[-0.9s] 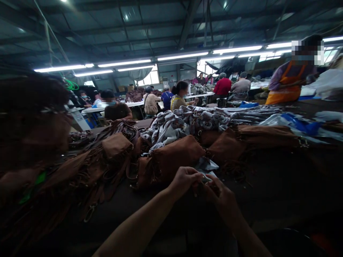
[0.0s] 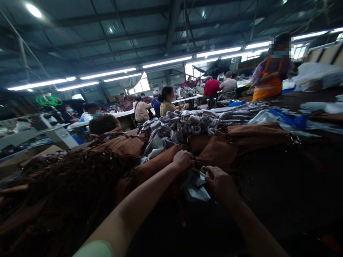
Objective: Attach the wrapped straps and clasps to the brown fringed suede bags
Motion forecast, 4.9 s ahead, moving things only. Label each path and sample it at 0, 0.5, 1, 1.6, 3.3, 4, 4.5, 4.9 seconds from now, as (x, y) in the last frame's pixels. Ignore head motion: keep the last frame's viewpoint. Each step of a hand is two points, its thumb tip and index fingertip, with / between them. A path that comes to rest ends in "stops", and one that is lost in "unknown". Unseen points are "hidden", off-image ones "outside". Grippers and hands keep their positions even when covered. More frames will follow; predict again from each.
brown fringed suede bag: (158, 170) (159, 164) (160, 164) (166, 169) (148, 189) (129, 218) stops
coiled white-wrapped strap: hidden hidden hidden hidden (147, 167) (147, 167) (122, 177) (142, 168)
strap with gold clasp: (203, 171) (197, 160) (194, 159) hidden hidden hidden hidden hidden
left hand: (192, 161)/(193, 160) (195, 158)/(195, 159) (193, 158)/(194, 159) (161, 187)/(161, 165) (121, 192)/(122, 188) (125, 186)/(126, 183) (113, 170)/(113, 174) (129, 169)/(133, 167)
right hand: (207, 172)/(204, 169) (198, 159)/(198, 163) (193, 159)/(194, 166) (194, 164)/(195, 160) (168, 163)/(165, 157) (137, 209)/(135, 203) (137, 209)/(135, 201) (139, 206)/(137, 200)

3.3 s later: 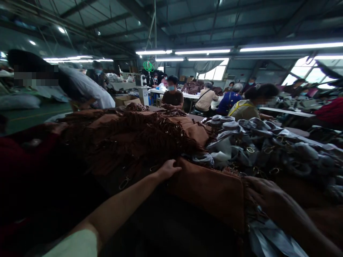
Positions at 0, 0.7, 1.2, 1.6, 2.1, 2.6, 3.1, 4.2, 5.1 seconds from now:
brown fringed suede bag: (209, 191) (181, 197) stops
coiled white-wrapped strap: (203, 160) (203, 160) (183, 156) (206, 163) (212, 171) stops
strap with gold clasp: hidden hidden hidden hidden hidden hidden (194, 161) (238, 221) outside
left hand: (182, 169)/(181, 166) (185, 167)/(184, 163) (187, 148)/(183, 151) (202, 159)/(204, 158) (179, 161)/(177, 159) (183, 159)/(185, 158) (194, 163)/(196, 160) (231, 209)/(232, 211) outside
right hand: (246, 185)/(243, 175) (194, 201)/(192, 191) (195, 200)/(193, 190) (196, 199)/(194, 190) (196, 198)/(194, 190) (196, 198)/(195, 191) (197, 198)/(195, 190) (240, 231)/(239, 221) outside

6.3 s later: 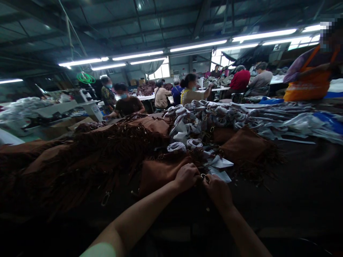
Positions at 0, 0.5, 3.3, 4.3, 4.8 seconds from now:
brown fringed suede bag: (165, 176) (164, 176) outside hidden hidden
brown fringed suede bag: (154, 125) (154, 125) (154, 125) (156, 127) (168, 157)
left hand: (201, 178)/(200, 177) (200, 176)/(198, 176) (145, 176)/(147, 173) (152, 126)/(149, 126) (156, 161)/(159, 161)

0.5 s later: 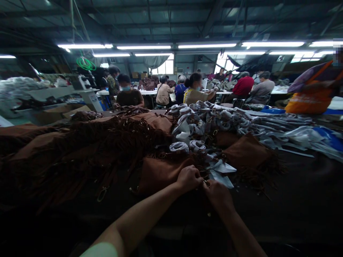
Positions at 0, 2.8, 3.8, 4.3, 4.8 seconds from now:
brown fringed suede bag: (165, 175) outside hidden hidden hidden
brown fringed suede bag: (156, 122) (156, 122) (159, 124) (171, 156) (186, 167)
left hand: (202, 179)/(200, 178) (146, 174)/(147, 171) (156, 122)/(152, 122) (161, 160)/(163, 160) (155, 183)/(150, 164)

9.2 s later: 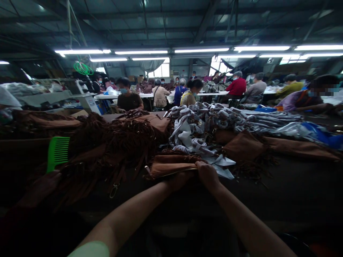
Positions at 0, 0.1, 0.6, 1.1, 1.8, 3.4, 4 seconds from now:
brown fringed suede bag: (244, 148) (244, 148) (244, 148) (244, 148) (259, 140) (259, 140) (263, 142)
left hand: (196, 174)/(198, 171) (196, 179)/(198, 180) (195, 175)/(196, 177) (194, 177)/(194, 176) stops
right hand: (199, 167)/(195, 167) (197, 167)/(192, 166) (198, 174)/(191, 166) (240, 167)/(236, 166) (267, 137)/(269, 139) (250, 142)/(254, 143) (246, 148)/(250, 145)

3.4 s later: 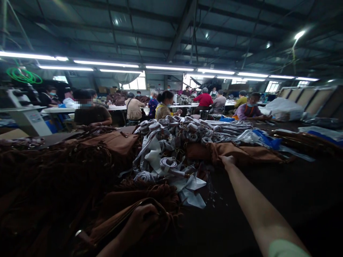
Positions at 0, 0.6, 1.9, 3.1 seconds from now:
brown fringed suede bag: (225, 152) (228, 154) (219, 152) (147, 166)
right hand: (219, 155)/(221, 155) (216, 161)/(219, 158) (212, 144)/(214, 143) (178, 159)/(175, 157)

